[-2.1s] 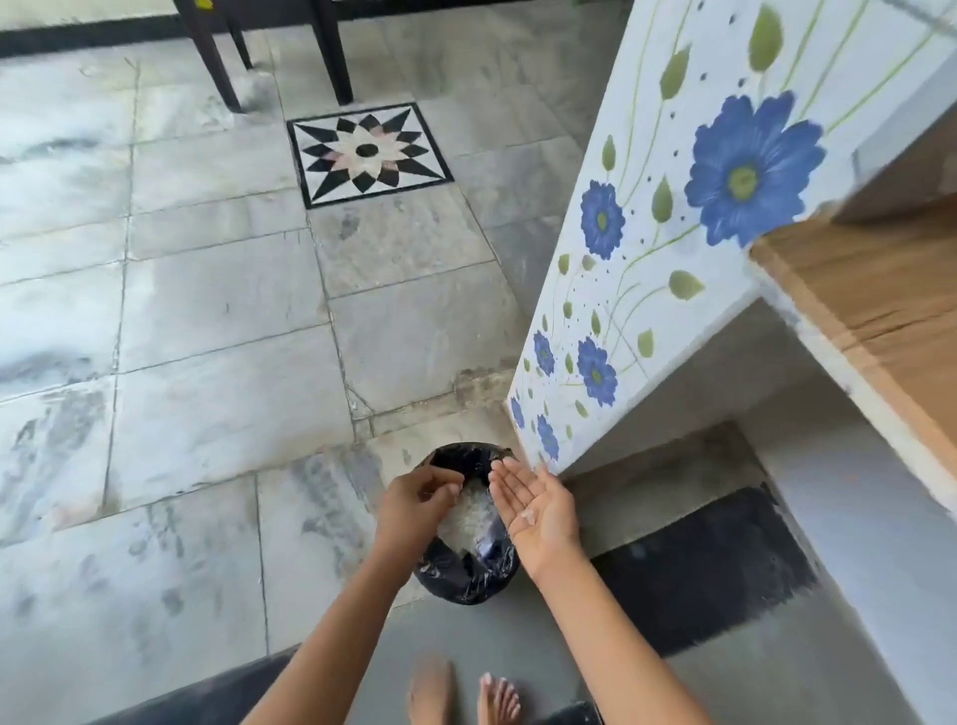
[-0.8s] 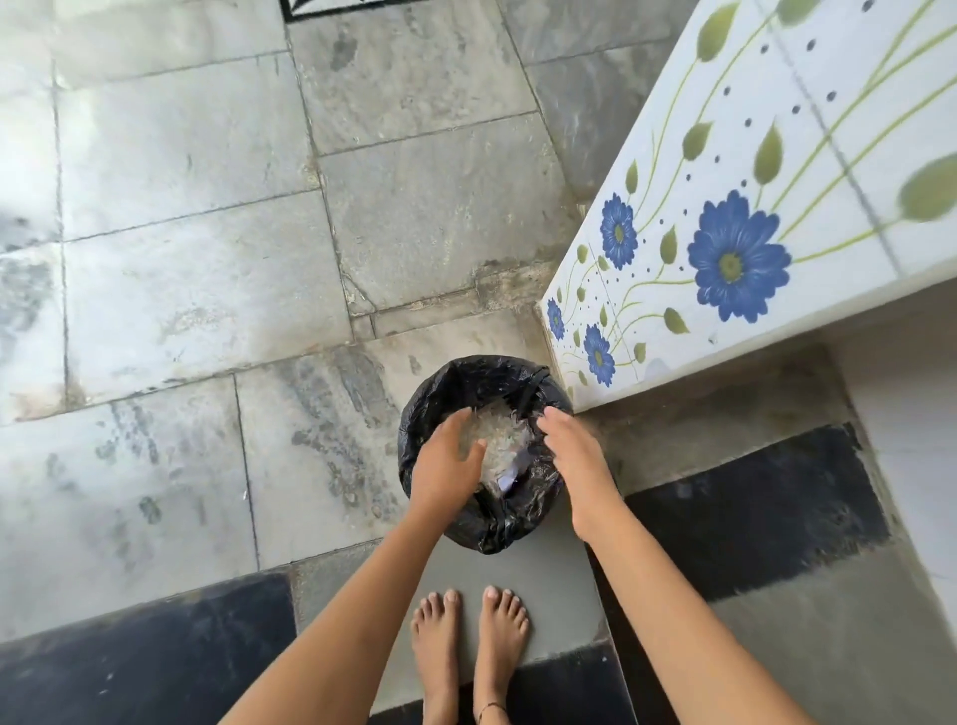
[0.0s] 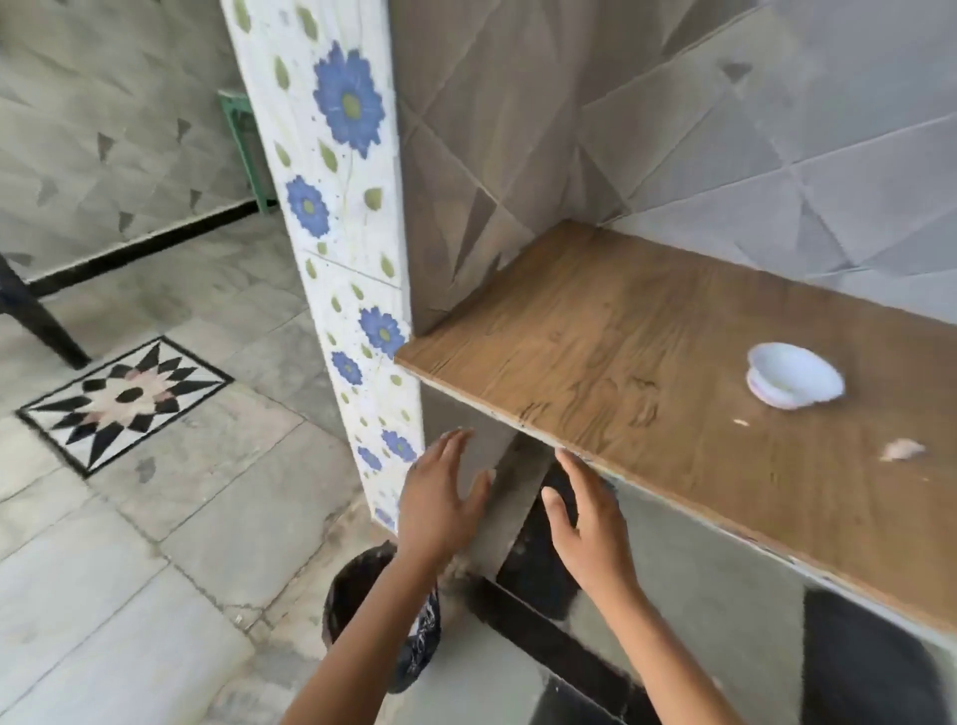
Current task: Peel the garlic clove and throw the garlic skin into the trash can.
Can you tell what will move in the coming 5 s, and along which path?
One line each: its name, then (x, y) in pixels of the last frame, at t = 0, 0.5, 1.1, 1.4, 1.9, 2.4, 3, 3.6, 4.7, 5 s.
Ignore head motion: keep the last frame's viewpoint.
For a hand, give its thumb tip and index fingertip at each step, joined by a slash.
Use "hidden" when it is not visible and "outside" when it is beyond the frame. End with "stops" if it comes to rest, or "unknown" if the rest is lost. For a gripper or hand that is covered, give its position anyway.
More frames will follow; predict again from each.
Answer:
tiny garlic clove: (924, 478) (924, 478) (924, 478) (924, 478) (924, 478) (914, 477) (899, 476) (862, 477) (851, 477) (848, 477)
left hand: (489, 464)/(474, 425) (796, 461)/(789, 426) (748, 410)/(759, 412) (782, 372)/(792, 378) (922, 431)/(929, 437) (935, 469)/(917, 468) (898, 470)/(913, 472) (861, 470)/(849, 479) (829, 478)/(840, 482) (829, 473)/(833, 472)
right hand: (545, 486)/(551, 456) (911, 523)/(907, 504) (926, 507)/(916, 478) (904, 497)/(897, 508) outside outside (896, 480)/(916, 472) (864, 482)/(865, 488) (876, 489)/(887, 511) (855, 482)/(861, 488)

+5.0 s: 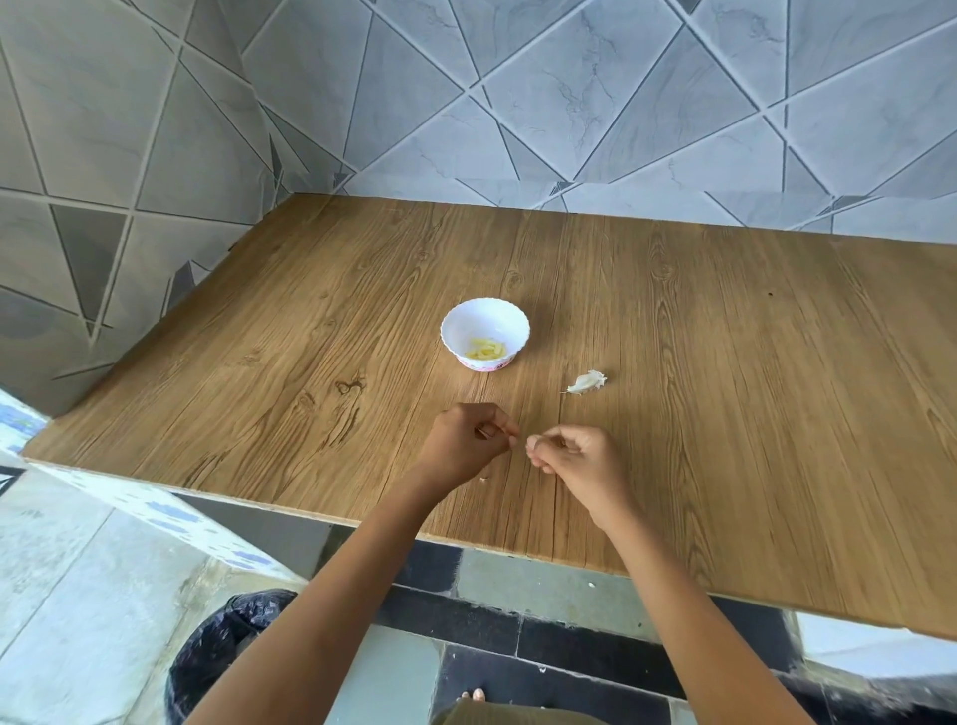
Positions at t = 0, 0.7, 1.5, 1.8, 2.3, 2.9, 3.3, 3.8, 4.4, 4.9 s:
tiny garlic clove: (522, 439) (520, 436) (521, 446) (498, 428) (464, 403) stops
left hand: (508, 439)/(513, 437) (511, 437)/(522, 430) (513, 444)/(516, 445) (476, 416)/(478, 416) (448, 404)/(453, 399) (484, 447)/(481, 453) (532, 439)/(551, 437) (394, 460)/(393, 457) (54, 701)/(55, 695) (219, 657)/(220, 634)
right hand: (529, 443)/(526, 452) (528, 440)/(522, 438) (533, 447)/(524, 456) (548, 442)/(525, 443) (541, 451)/(527, 439) (560, 447)/(542, 435) (565, 433)/(534, 434) (469, 440)/(436, 446) (137, 606)/(112, 637) (227, 621)/(221, 650)

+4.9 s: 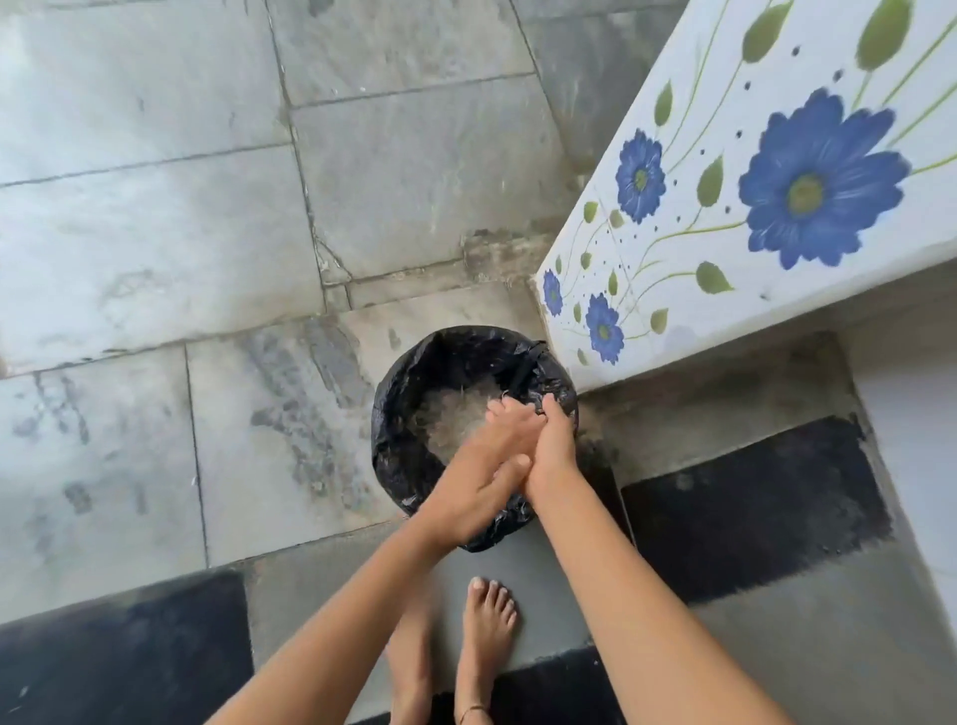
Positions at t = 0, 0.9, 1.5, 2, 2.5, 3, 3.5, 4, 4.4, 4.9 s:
left hand: (520, 451)/(540, 414) (485, 405)/(475, 373) unknown
right hand: (544, 393)/(497, 401) (534, 408)/(546, 381) unknown

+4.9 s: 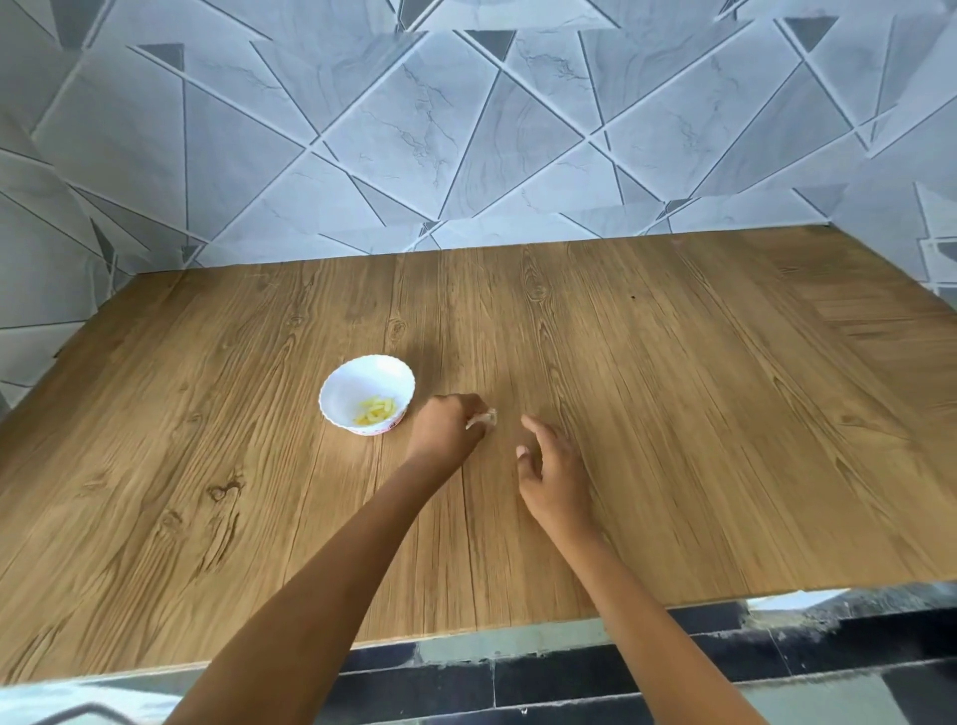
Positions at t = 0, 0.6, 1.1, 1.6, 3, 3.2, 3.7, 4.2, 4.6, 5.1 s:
left hand: (489, 424)/(486, 412) (485, 420)/(480, 419) (474, 418)/(472, 413) (472, 425)/(471, 420) (396, 513)/(397, 513) (394, 512)/(396, 511) (393, 519)/(396, 513) (392, 508)/(388, 524) stops
right hand: (521, 446)/(522, 416) (489, 419)/(485, 407) (497, 413)/(490, 416) (496, 418)/(490, 407) (439, 521)/(439, 490) (438, 520)/(435, 490) (402, 522)/(398, 521) (407, 510)/(404, 520) (405, 514)/(399, 521) (414, 504)/(406, 518)

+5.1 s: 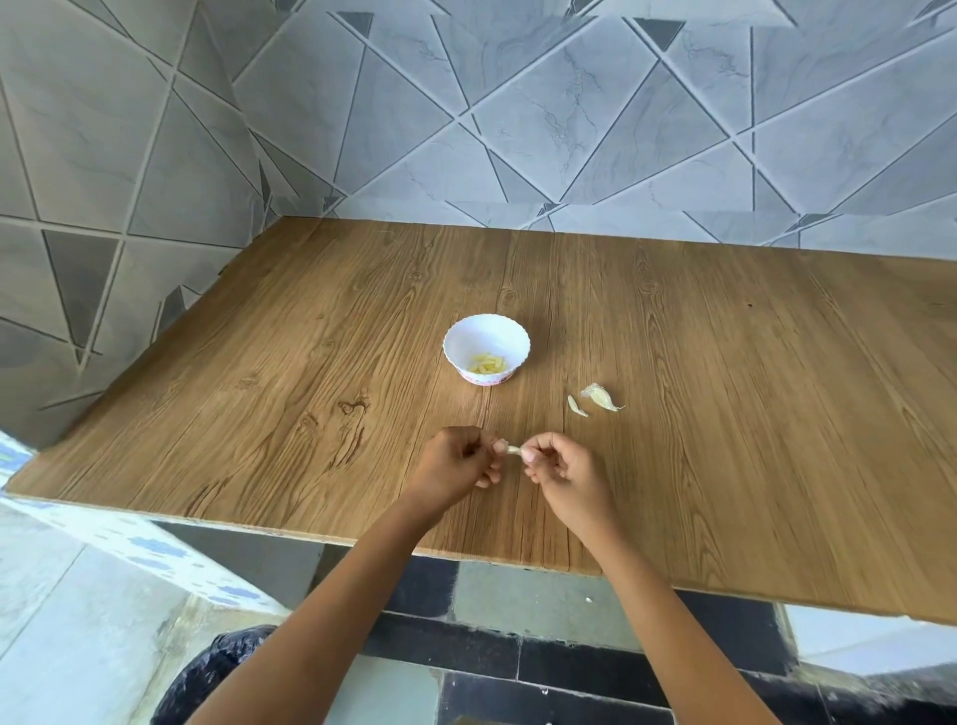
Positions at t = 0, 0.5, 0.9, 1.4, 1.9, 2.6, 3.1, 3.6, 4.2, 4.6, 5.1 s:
short pale garlic clove: (513, 450) (515, 450) (522, 446) (528, 443) (525, 442) (516, 436) (514, 441) (525, 437) (521, 431) (502, 436) (430, 417)
left hand: (503, 444)/(505, 457) (505, 443)/(509, 452) (498, 435)/(484, 462) (513, 442)/(520, 438) (515, 439)/(524, 443) (506, 434)/(510, 435) (504, 437)/(511, 445) (511, 442)/(498, 434) (507, 421)/(505, 425) (489, 430)/(488, 437) (419, 417)/(422, 415)
right hand: (524, 449)/(519, 458) (517, 453)/(512, 457) (527, 452)/(524, 445) (530, 446)/(528, 441) (529, 444)/(521, 446) (516, 436)/(512, 435) (520, 448)/(517, 440) (531, 443)/(526, 437) (524, 446)/(522, 454) (522, 456)/(520, 454) (538, 480)/(543, 449)

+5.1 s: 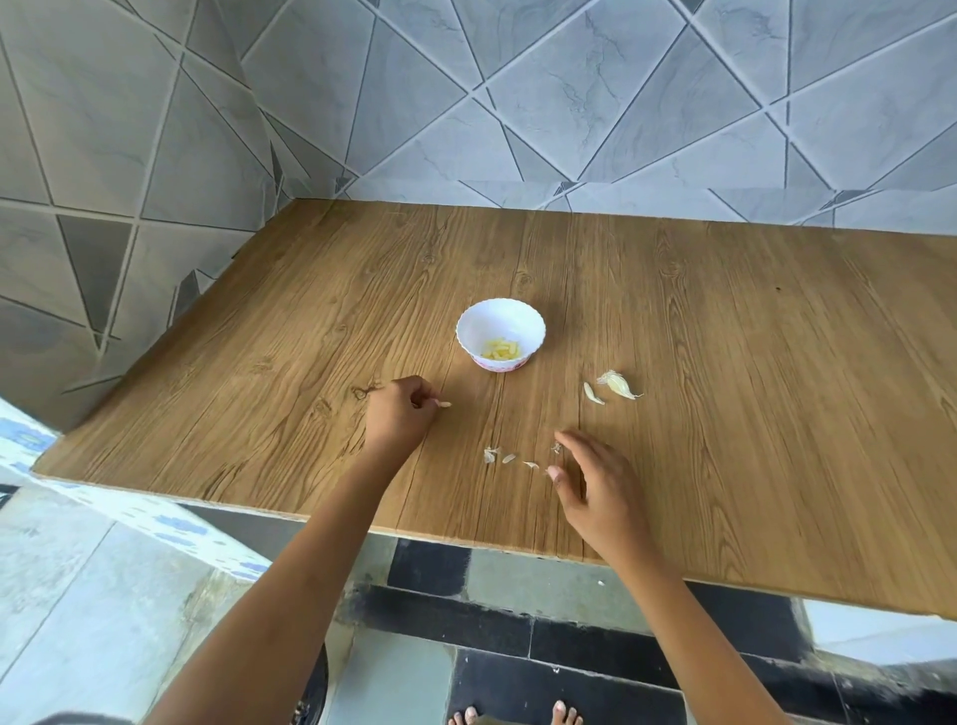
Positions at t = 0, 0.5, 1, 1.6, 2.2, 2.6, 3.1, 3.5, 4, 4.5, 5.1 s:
papery garlic skin pieces: (505, 457) (545, 467) (585, 464) (605, 462) (627, 461) (531, 478) (188, 597) (99, 633) hidden hidden hidden
left hand: (431, 403)/(434, 401) (517, 451)/(528, 443) (560, 458)/(580, 444) (580, 425)/(597, 428) (573, 439)/(602, 437) (477, 427)/(481, 423) (137, 613)/(135, 600) (67, 692)/(66, 680) (194, 682)/(190, 660) (223, 656)/(222, 637) (213, 686)/(213, 677)
right hand: (552, 468)/(557, 437) (579, 464)/(586, 427) (609, 452)/(608, 423) (598, 423)/(580, 417) (585, 433)/(578, 420) (521, 431)/(497, 428) (236, 547)/(204, 559) (150, 609)/(131, 618) (224, 644)/(227, 658) (242, 646)/(239, 669) (223, 652)/(232, 656)

